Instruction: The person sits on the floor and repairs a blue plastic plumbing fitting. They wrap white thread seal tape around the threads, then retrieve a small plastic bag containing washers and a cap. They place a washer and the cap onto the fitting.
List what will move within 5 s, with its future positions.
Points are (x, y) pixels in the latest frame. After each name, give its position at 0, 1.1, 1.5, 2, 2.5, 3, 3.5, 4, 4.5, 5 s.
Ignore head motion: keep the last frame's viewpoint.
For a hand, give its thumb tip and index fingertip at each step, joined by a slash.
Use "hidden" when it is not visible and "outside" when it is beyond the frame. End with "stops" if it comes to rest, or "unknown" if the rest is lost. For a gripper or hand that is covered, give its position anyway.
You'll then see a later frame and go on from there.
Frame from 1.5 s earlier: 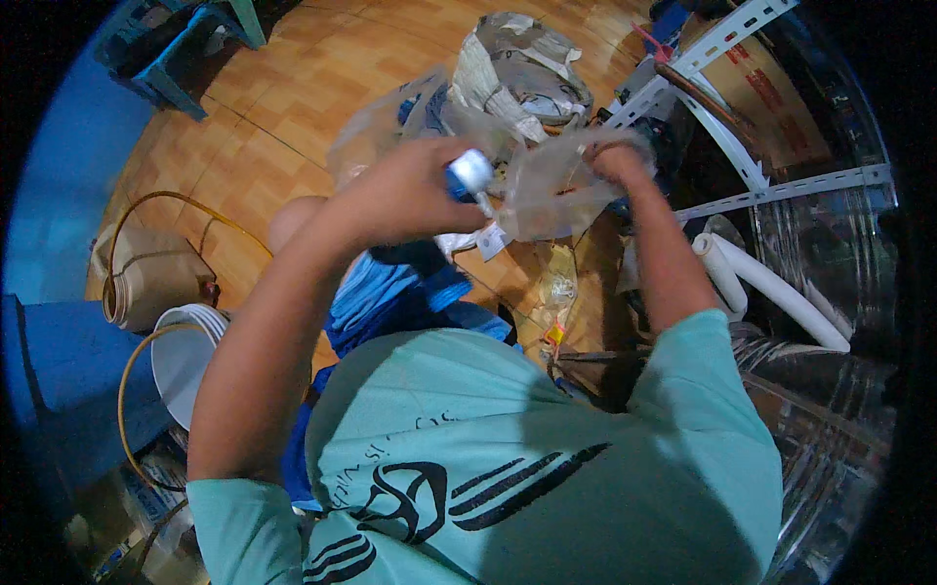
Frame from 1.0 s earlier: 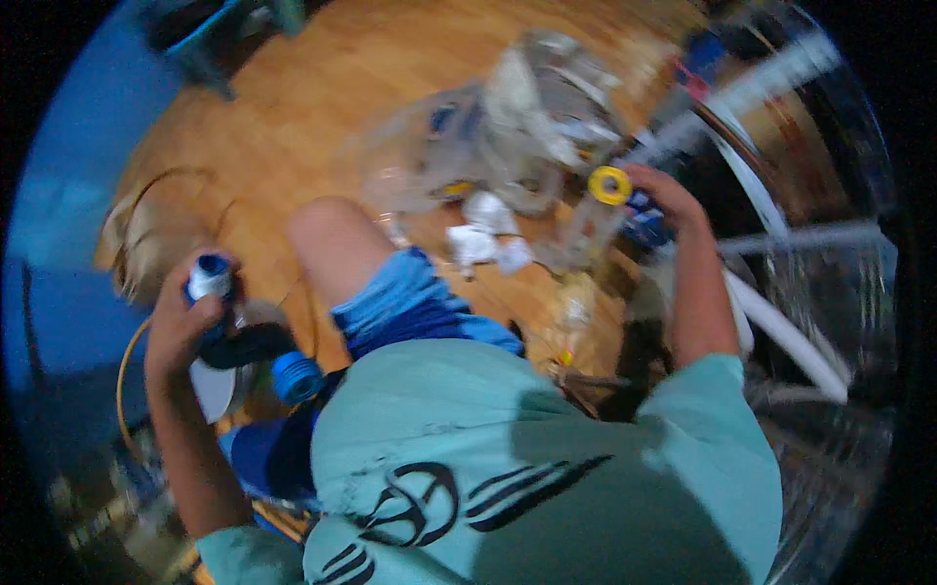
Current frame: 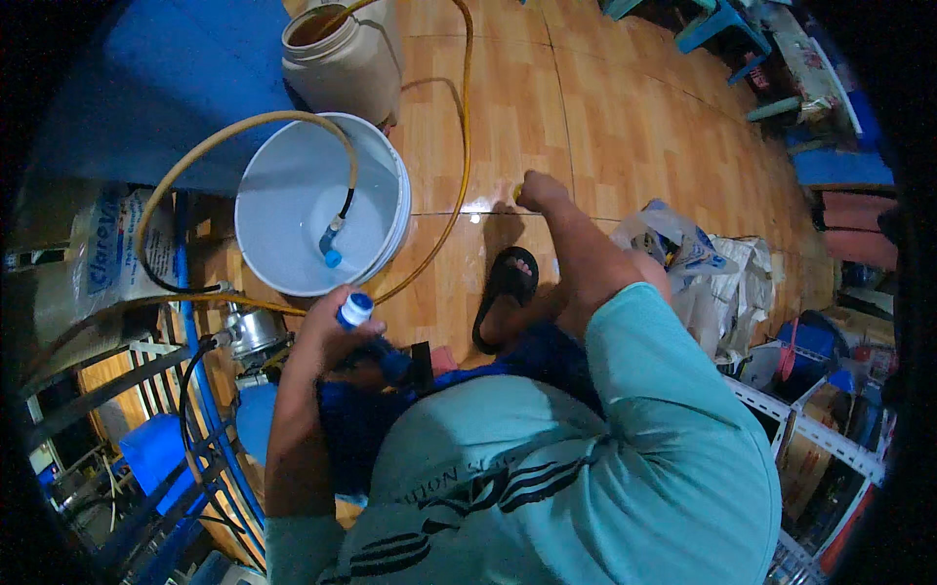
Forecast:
blue plastic pipe fitting: (369, 348) (377, 335) (379, 333) (435, 276) (565, 293) (569, 350) (607, 388) (562, 398) (594, 355) (587, 410)
blue spool of white thread seal tape: hidden (550, 241) (546, 229) (555, 148) (677, 179) (772, 207) (790, 251) (768, 215) (698, 242) (672, 251)
left hand: (379, 325)/(367, 306) (372, 344)/(363, 310) (378, 351)/(367, 313) (442, 291)/(440, 239) (586, 311)/(608, 220) (586, 370)/(628, 281) (615, 411)/(688, 303) (573, 422)/(634, 335) (615, 375)/(665, 264) (605, 428)/(646, 300)
right hand: (525, 195)/(530, 184) (560, 232)/(568, 233) (542, 238)/(547, 225) (562, 127)/(547, 129) (726, 147)/(670, 129) (833, 198)/(770, 144) (858, 248)/(799, 174) (816, 216)/(769, 134) (709, 267)/(705, 187) (696, 262)/(711, 185)

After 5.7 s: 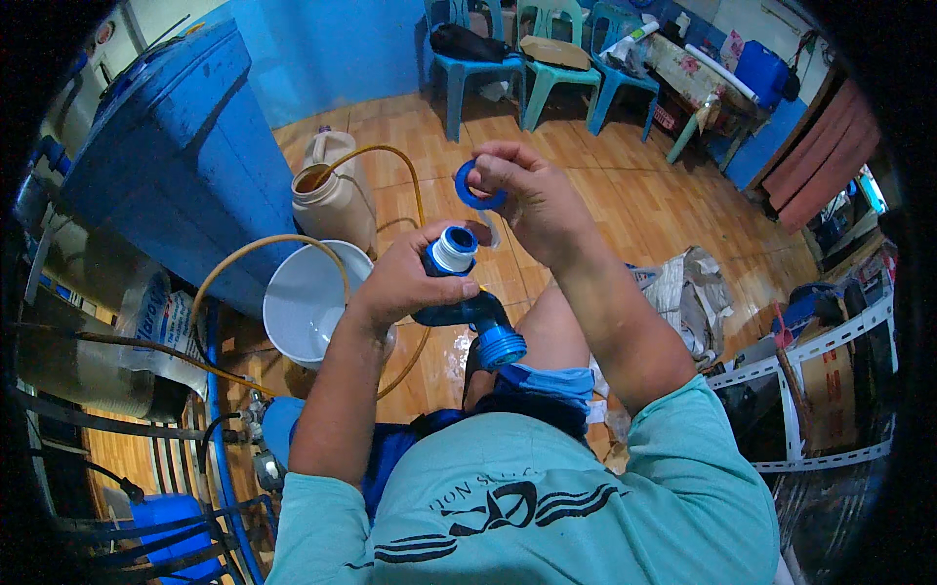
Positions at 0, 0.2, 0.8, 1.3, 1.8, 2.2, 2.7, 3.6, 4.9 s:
blue plastic pipe fitting: (463, 304) (458, 326) (465, 253) (415, 314) (384, 207) (378, 201) (384, 205) (383, 223) (386, 233)
blue spool of white thread seal tape: (480, 183) (470, 116) (455, 83) (458, 33) (431, 90) (402, 75) (383, 77) (405, 88) (408, 158)
left hand: (476, 295)/(482, 241) (473, 316)/(477, 268) (482, 249)/(478, 180) (432, 307)/(435, 249) (414, 209)/(403, 157) (412, 209)/(374, 146) (406, 213)/(400, 143) (409, 230)/(407, 170) (416, 241)/(403, 189)
right hand: (487, 158)/(480, 145) (505, 109)/(491, 99) (473, 47)/(445, 47) outside/(443, 1) outside/(398, 55) outside/(377, 53) outside/(361, 52) (428, 8)/(390, 67) (413, 148)/(400, 152)

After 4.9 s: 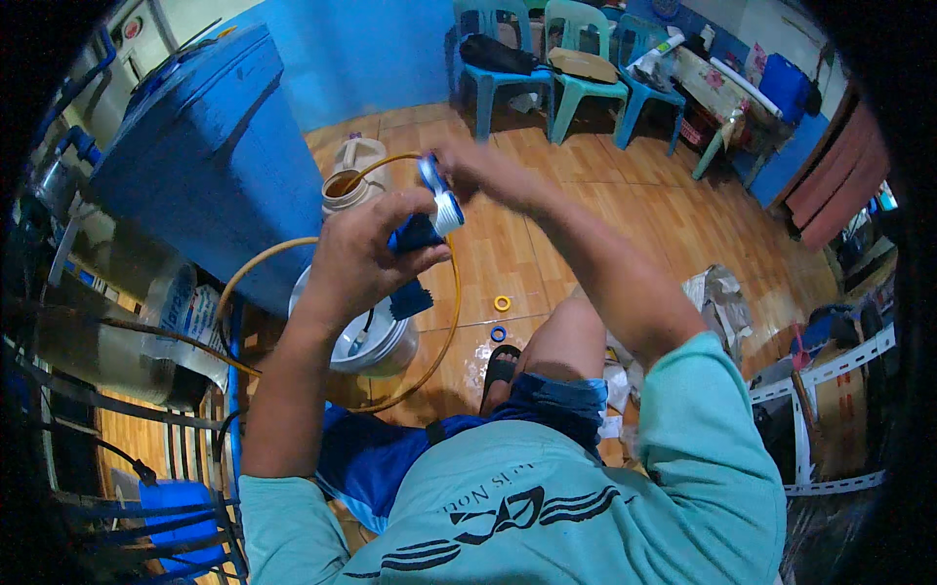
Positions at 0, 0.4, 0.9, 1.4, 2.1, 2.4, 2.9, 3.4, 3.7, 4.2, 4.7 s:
blue plastic pipe fitting: (410, 246) (415, 262) (400, 260) (416, 274) (411, 292) (411, 296) (419, 304) (407, 297) (417, 323) (358, 285) (345, 276)
blue spool of white thread seal tape: (432, 174) (417, 146) (455, 329) (448, 160) (439, 185) (466, 298) (439, 196) (455, 314) (455, 188) (469, 249) (451, 272)
left hand: (438, 254)/(427, 205) (437, 270)/(429, 219) (427, 260)/(423, 214) (440, 272)/(438, 226) (439, 288)/(437, 248) (433, 292)/(433, 253) (443, 300)/(442, 261) (436, 292)/(435, 253) (440, 312)/(436, 280) (412, 262)/(411, 230) (405, 229)/(405, 216)
right hand: (437, 164)/(425, 167) (435, 144)/(416, 145) (460, 349)/(459, 280) (456, 172)/(442, 166) (457, 199)/(440, 175) (463, 279)/(445, 257) (457, 228)/(445, 207) (460, 309)/(452, 284) (470, 195)/(463, 175) (471, 251)/(471, 220) (425, 249)/(413, 244)

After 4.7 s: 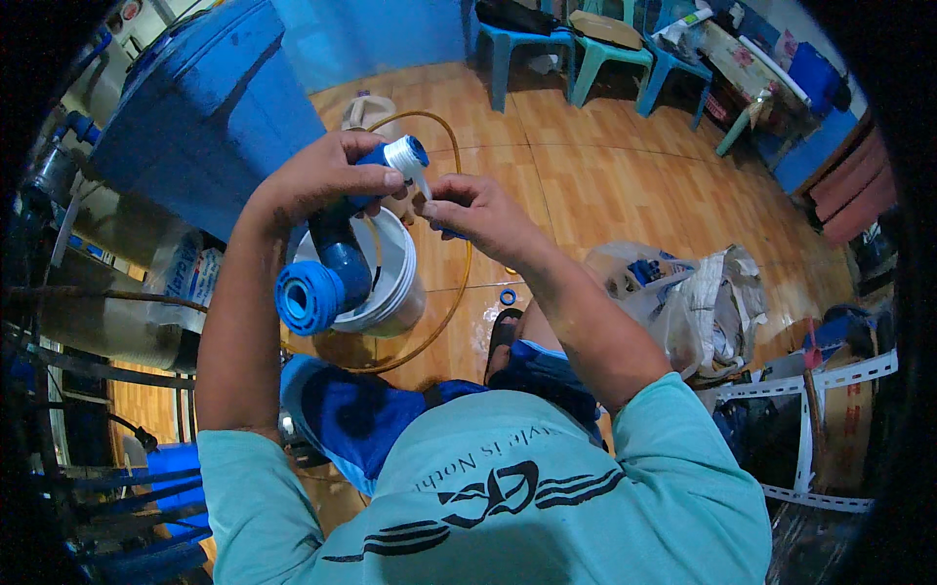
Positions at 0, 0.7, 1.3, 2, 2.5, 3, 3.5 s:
blue spool of white thread seal tape: (452, 231) (456, 218) (460, 206) (483, 218) (497, 234) (492, 232) (499, 236)
left hand: (400, 184)/(404, 170) (394, 155)/(411, 168) (374, 146)/(400, 166) (384, 160)/(415, 175) (398, 161)/(422, 171) (379, 168)/(417, 181) (394, 164)/(421, 176)
right hand: (424, 205)/(413, 201) (488, 204)/(485, 193) (425, 170)/(418, 167) (456, 188)/(449, 189) (475, 206)/(462, 205) (461, 194)/(443, 203) (478, 204)/(467, 205)

